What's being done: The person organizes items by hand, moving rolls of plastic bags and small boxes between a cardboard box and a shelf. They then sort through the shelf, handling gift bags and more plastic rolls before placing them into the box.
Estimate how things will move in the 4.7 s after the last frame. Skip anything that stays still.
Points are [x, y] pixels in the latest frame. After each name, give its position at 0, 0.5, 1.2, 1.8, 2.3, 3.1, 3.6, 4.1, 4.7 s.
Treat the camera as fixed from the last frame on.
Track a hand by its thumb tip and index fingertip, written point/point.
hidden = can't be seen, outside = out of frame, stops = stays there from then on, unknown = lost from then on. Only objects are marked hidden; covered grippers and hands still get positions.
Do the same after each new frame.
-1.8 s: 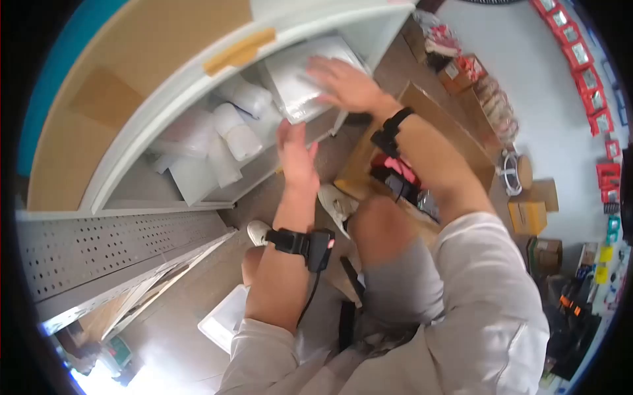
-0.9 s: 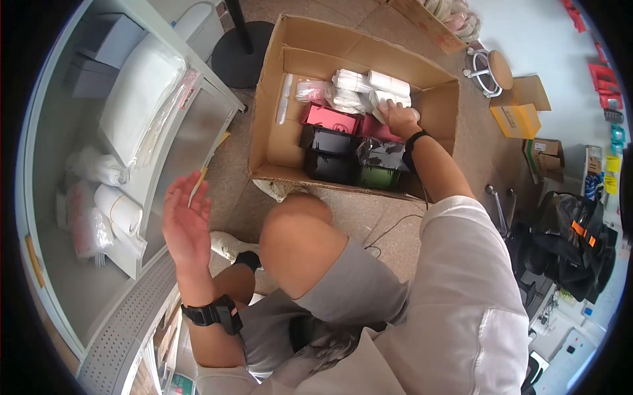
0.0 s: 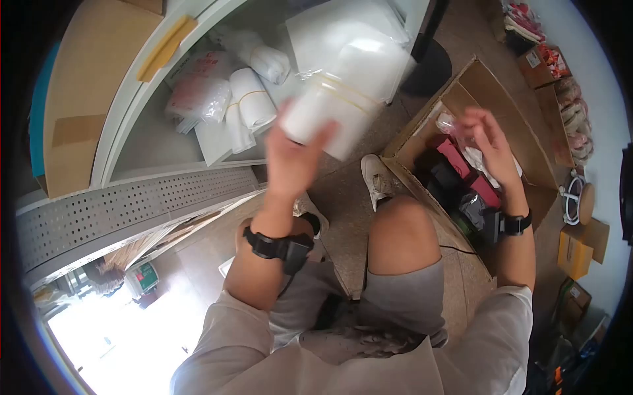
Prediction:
folded rubber-banded bundle of white bags: [346, 97] [238, 79] [230, 84] stops
rubber-banded roll of white bags: [510, 161] [511, 163] [506, 172] [430, 145] [208, 145] stops
roll of white plastic bags: [491, 141] [491, 141] [491, 141] [491, 141] [491, 141] [501, 167] [541, 208] [251, 278] [193, 129]
left hand: [332, 126]/[317, 100] [267, 101]/[233, 78] [351, 127]/[340, 95] [410, 191]/[394, 132] [217, 150]/[205, 161] [221, 180]/[212, 170] [381, 278]/[381, 236] [258, 298]/[264, 267] [203, 140]/[179, 146]
right hand: [473, 130]/[464, 114] [497, 185]/[502, 161] [497, 167]/[505, 159] [487, 137]/[488, 125] [498, 185]/[497, 171] [497, 190]/[498, 183] [529, 210]/[537, 213] outside/[392, 393] outside

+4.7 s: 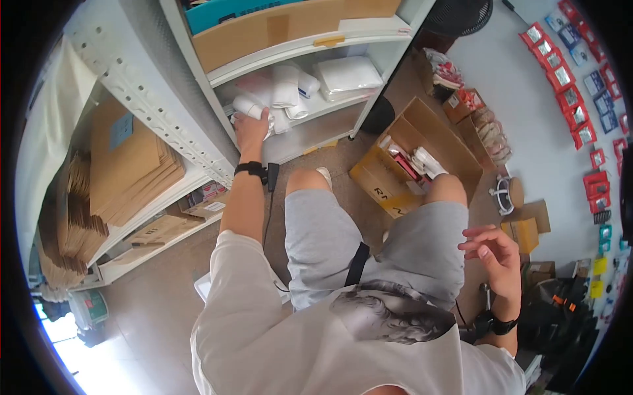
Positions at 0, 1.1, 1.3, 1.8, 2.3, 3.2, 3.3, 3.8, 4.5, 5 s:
large open cardboard box: [415, 156] [415, 156] [422, 169] [414, 180] [408, 181] stops
bundle of white bags with dark print: [418, 170] [418, 170] [418, 170] [418, 170] [418, 170] [407, 166] [417, 162] [441, 108] [281, 81] [281, 81]
left hand: [266, 111]/[232, 117] [404, 182]/[408, 180] [405, 180]/[407, 180] [401, 209]/[403, 209] [427, 126]/[424, 121] [414, 132]/[405, 127] [416, 131]/[406, 124] [408, 83]/[423, 85] [396, 94]/[404, 101] [412, 104]/[412, 106]
right hand: [480, 248]/[474, 240] [469, 175]/[470, 178] [466, 169]/[466, 172] [500, 172]/[499, 175] [454, 132]/[455, 136] [417, 163]/[415, 158] [431, 158]/[432, 153] [465, 113]/[466, 109] [341, 78]/[339, 85] [435, 145]/[432, 148]

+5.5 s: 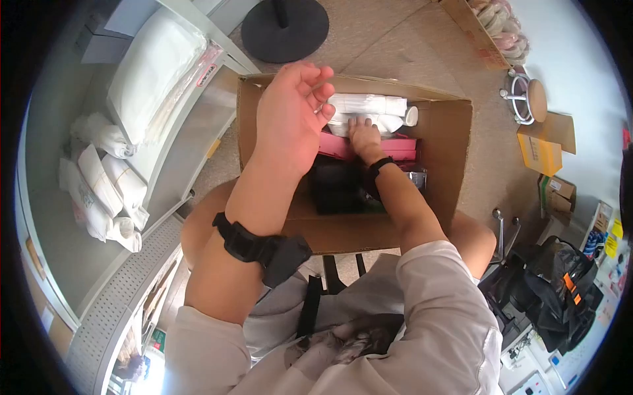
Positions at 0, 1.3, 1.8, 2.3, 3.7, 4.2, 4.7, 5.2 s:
flat wrapped pack of white bags: [366, 123] [363, 122] [363, 123] [361, 100] [105, 354] [92, 197] [118, 105] [140, 74]
left hand: [313, 69]/[309, 69] [293, 59]/[291, 59] [289, 63]/[286, 63] [316, 74]/[313, 68] [279, 109]/[327, 75] [81, 184]/[93, 139] [112, 140]/[109, 137] [163, 104]/[174, 117]
right hand: [354, 134]/[354, 123] [351, 129]/[352, 122] [352, 122]/[352, 115] [391, 104]/[389, 92] outside [110, 269]/[101, 291] [132, 96]/[166, 74] [235, 57]/[239, 47]

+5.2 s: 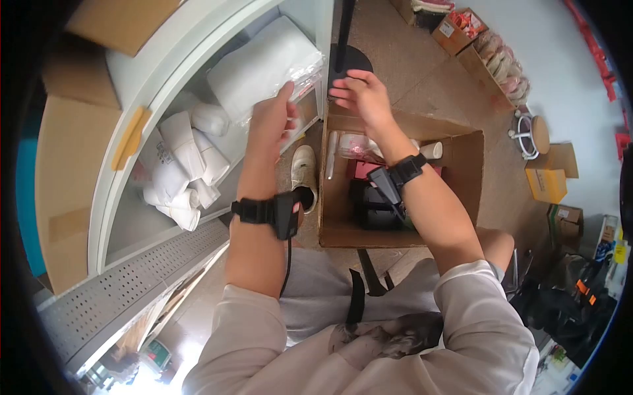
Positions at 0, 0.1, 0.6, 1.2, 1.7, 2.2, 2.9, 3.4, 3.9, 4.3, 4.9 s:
bundle of white bags with dark print: [162, 166] [162, 166] [162, 166] [162, 166] [162, 166] [162, 166] [162, 166] [162, 166] [162, 166] [160, 156] [156, 177]
flat wrapped pack of white bags: [393, 150] [391, 151] [386, 156] [385, 156] [408, 137] [355, 89] [265, 65] stops
left hand: [295, 93]/[292, 108] [255, 90]/[239, 102] [242, 98]/[219, 108] [244, 99]/[229, 109] [296, 107]/[261, 108] [335, 137]/[302, 102] [229, 94]/[202, 91] [244, 101]/[218, 99] [250, 91]/[211, 91] [180, 147]/[150, 152] [142, 177]/[148, 181]
right hand: [350, 80]/[348, 75] [379, 93]/[375, 89] [396, 165]/[398, 153] [395, 157]/[394, 154] [440, 142]/[436, 133] [409, 107]/[393, 101] [288, 57]/[303, 60] [306, 59]/[328, 56] [287, 106]/[307, 99] [385, 177]/[375, 173] [405, 209]/[397, 209]

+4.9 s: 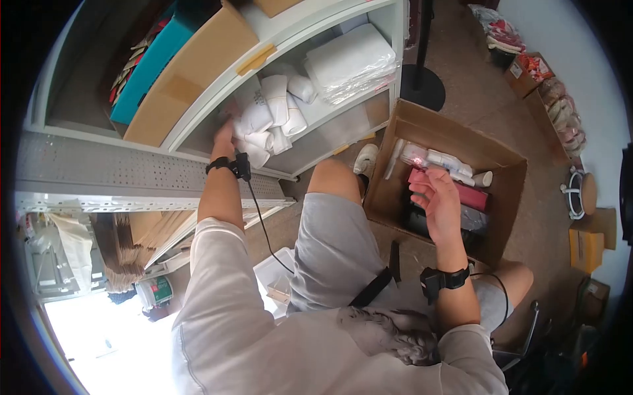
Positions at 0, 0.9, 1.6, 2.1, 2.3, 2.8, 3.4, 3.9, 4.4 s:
large clear pack of zip bags with red print: [229, 111] [236, 99] [222, 109] [241, 130] [281, 166] [423, 241] [407, 137] [386, 32] [381, 29]
left hand: [230, 115]/[234, 121] [236, 102]/[242, 100] [220, 107]/[208, 107] [223, 161]/[206, 146] [257, 206]/[228, 176] [360, 277]/[340, 184] [377, 163]/[375, 122] [372, 49]/[352, 40] [382, 29]/[358, 19]
right hand: [434, 175]/[428, 174] [408, 193]/[408, 190] [409, 198]/[409, 194] [403, 206]/[403, 199] [385, 223]/[389, 199] [436, 257]/[461, 223] [410, 192]/[438, 155] [373, 62]/[394, 45] [390, 58]/[403, 49]

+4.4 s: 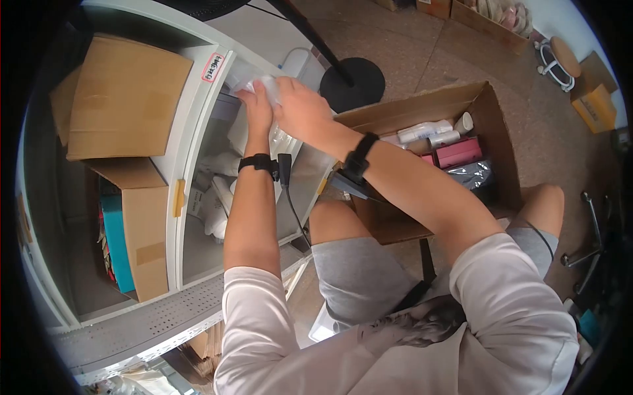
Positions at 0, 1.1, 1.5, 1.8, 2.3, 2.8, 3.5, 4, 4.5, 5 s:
small clear pack of zip bags with red print: [388, 145] [388, 145] [388, 145] [388, 145] [388, 145] [388, 145] [388, 145] [388, 145] [390, 146] [459, 174]
thin roll of clear plastic: [371, 158] [371, 158] [371, 158] [371, 158] [371, 158] [371, 158] [371, 158] [368, 159] [374, 157] [412, 184]
left hand: [258, 80]/[238, 82] [443, 94]/[424, 92] [418, 152]/[413, 148] [415, 152]/[409, 148] [505, 22]/[492, 22] unknown
right hand: [278, 106]/[283, 86] [542, 134]/[538, 127] [538, 139]/[538, 131] [531, 139]/[531, 131] [540, 145]/[539, 134] [550, 149]/[547, 140] [522, 148]/[522, 141] [503, 143]/[502, 136] [501, 139]/[501, 132] [475, 198]/[475, 150]

